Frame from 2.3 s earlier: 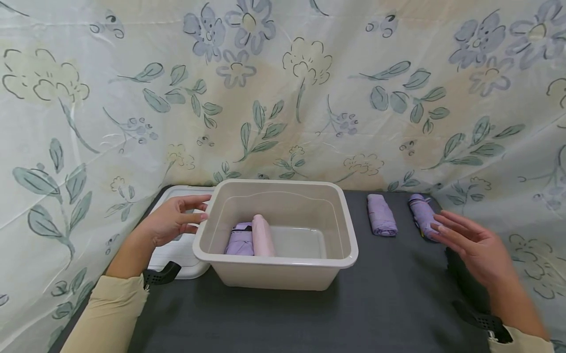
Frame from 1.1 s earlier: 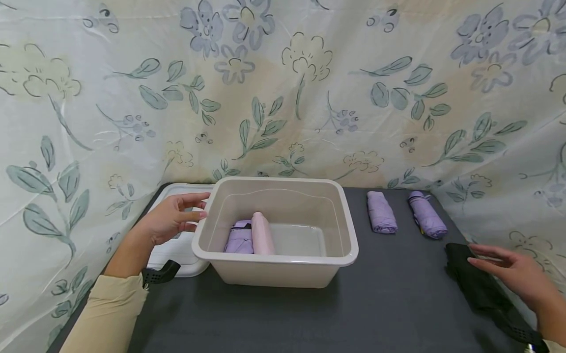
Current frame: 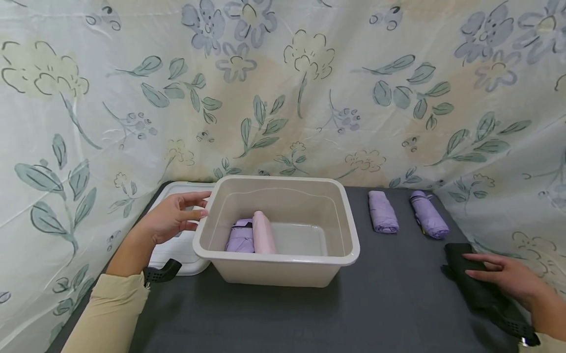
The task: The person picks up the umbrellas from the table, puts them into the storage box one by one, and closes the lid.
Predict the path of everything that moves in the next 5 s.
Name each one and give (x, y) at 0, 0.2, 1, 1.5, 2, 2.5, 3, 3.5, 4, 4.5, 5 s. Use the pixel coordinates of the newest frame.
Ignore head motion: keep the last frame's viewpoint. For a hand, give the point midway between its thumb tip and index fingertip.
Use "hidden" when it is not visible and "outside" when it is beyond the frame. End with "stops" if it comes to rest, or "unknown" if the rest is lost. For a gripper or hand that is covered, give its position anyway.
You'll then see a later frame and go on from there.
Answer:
black folded umbrella: (471, 277) (471, 277) (470, 276) (467, 276) (458, 273) (445, 266) (429, 260) (415, 246) (405, 237) (394, 226) (383, 213)

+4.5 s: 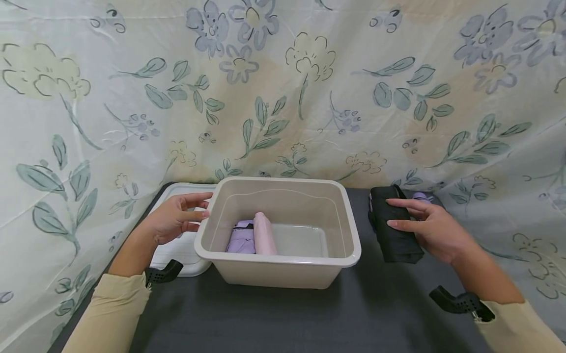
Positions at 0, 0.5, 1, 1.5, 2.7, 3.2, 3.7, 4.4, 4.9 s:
black folded umbrella: (394, 226) (383, 212) (366, 201) (344, 198) (291, 212) (284, 217) (281, 221) (274, 227) (273, 228)
right hand: (390, 211) (380, 198) (362, 188) (340, 185) (284, 200) (277, 207) (273, 212) (267, 219) (265, 221)

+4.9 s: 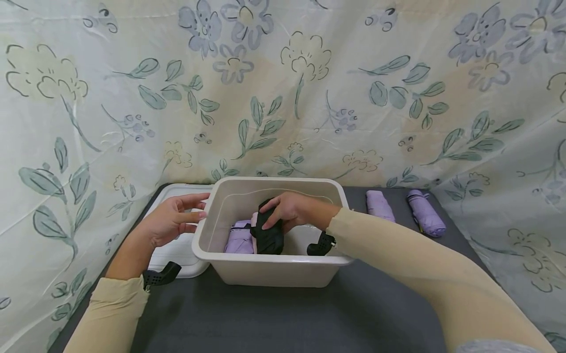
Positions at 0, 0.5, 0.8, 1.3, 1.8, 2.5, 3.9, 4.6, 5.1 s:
black folded umbrella: (270, 228) (270, 230) (273, 234) (278, 238) stops
right hand: (262, 222) (262, 224) (262, 223) (263, 222) (270, 214) (284, 201) (363, 171) (405, 180) (417, 184)

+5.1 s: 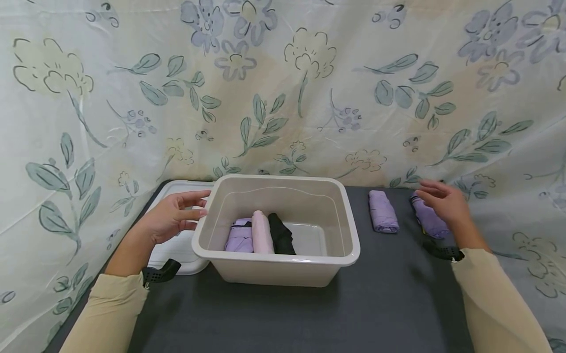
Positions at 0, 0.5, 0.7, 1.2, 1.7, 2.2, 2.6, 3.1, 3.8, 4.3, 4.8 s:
right hand: (422, 186) (430, 199) (430, 203) (428, 206) (430, 207) (429, 207) (429, 208) stops

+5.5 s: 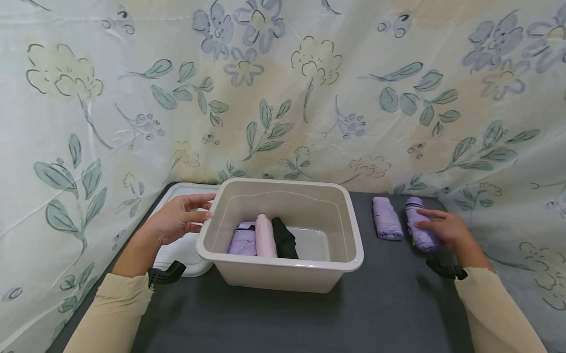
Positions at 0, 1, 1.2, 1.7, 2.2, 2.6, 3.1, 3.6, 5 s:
purple folded umbrella with black stripes: (421, 225) (405, 216) (401, 214) (393, 208) (385, 204) (375, 200) (356, 199) (337, 197) (297, 224)
right hand: (421, 218) (402, 205) (398, 204) (390, 196) (382, 189) (372, 186) (352, 186) (331, 184) (289, 215)

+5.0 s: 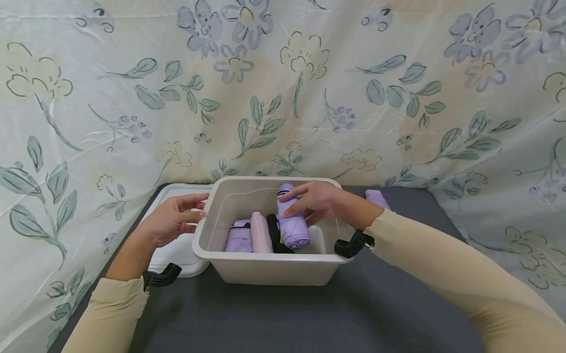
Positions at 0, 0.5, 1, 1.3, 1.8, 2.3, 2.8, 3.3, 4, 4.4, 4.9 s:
purple folded umbrella with black stripes: (292, 217) (288, 220) (286, 226) (285, 228) (287, 230) (297, 236) (303, 236) stops
right hand: (283, 209) (279, 216) (277, 224) (277, 226) (278, 230) (283, 221) (287, 202) (306, 188) (341, 169) (364, 167) (377, 178)

